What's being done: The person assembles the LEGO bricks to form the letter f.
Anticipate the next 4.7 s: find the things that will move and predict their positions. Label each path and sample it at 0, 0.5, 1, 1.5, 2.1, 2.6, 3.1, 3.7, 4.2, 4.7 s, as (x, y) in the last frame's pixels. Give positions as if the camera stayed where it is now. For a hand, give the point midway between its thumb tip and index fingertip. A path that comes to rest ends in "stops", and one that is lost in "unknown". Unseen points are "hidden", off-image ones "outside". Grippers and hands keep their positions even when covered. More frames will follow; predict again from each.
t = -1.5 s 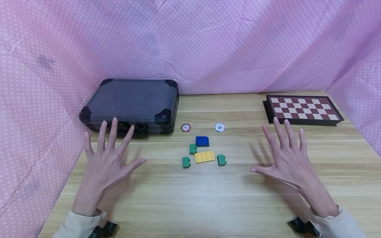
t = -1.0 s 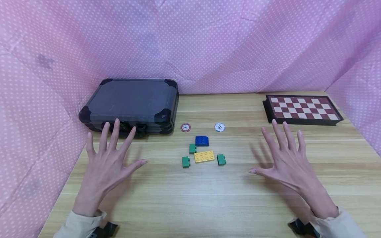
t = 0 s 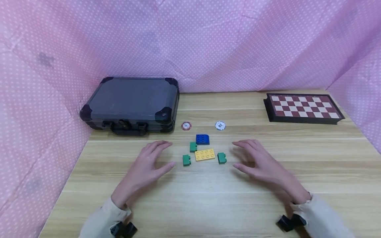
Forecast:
small green LEGO brick: (186, 160) (186, 160) (186, 160) (187, 159) (188, 161) (191, 163) (191, 164) (193, 164) (196, 165) (198, 166)
small green LEGO brick: (222, 158) (222, 158) (222, 158) (222, 158) (222, 158) (222, 158) (222, 158) (221, 158) (218, 159) (214, 161)
left hand: (171, 154) (184, 160) (188, 160) (188, 161) (190, 163) (193, 165) (191, 165) (192, 167) (194, 167) (196, 167)
right hand: (234, 155) (225, 158) (222, 160) (221, 160) (221, 161) (221, 160) (222, 160) (221, 160) (218, 162) (214, 163)

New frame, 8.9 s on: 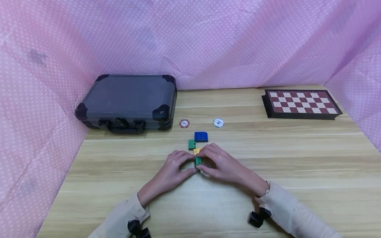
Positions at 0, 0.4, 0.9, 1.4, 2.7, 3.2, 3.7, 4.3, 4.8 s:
right hand: (196, 165) (195, 165) (194, 165) (194, 165) (203, 158) (205, 154) stops

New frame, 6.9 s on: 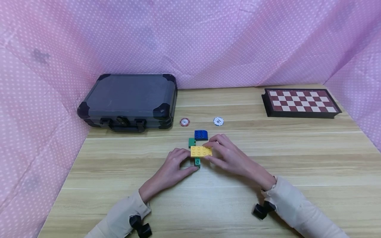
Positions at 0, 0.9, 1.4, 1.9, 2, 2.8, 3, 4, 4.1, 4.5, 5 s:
yellow LEGO plate: (201, 151) (200, 155) (200, 156) (200, 157) stops
right hand: (203, 154) (202, 157) (202, 158) (202, 159) (202, 160) (202, 161) (202, 161) (201, 162) (201, 160) (200, 145) (196, 144)

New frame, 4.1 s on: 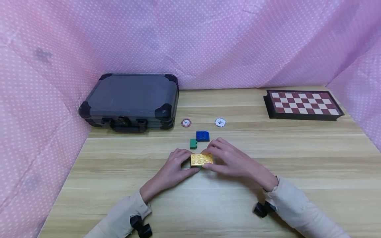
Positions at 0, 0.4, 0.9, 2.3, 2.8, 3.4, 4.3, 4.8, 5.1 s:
small green LEGO brick: (193, 143) (193, 143) (193, 143) (193, 145) (193, 145) (194, 146) (199, 142) (202, 142) (203, 143)
right hand: (202, 161) (201, 146) (197, 145) (193, 147) (193, 146) (193, 147) (199, 146) (203, 146) (203, 146)

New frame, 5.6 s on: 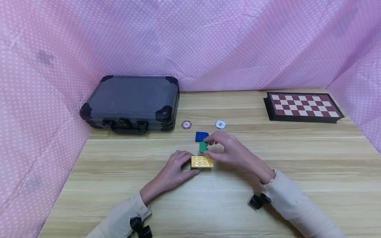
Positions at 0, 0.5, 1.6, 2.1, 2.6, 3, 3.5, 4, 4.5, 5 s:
small green LEGO brick: (203, 147) (201, 153) (201, 158) stops
right hand: (203, 149) (201, 155) (198, 160) (197, 161) (198, 161) (197, 161) (198, 161) (204, 144) (202, 139) (201, 139)

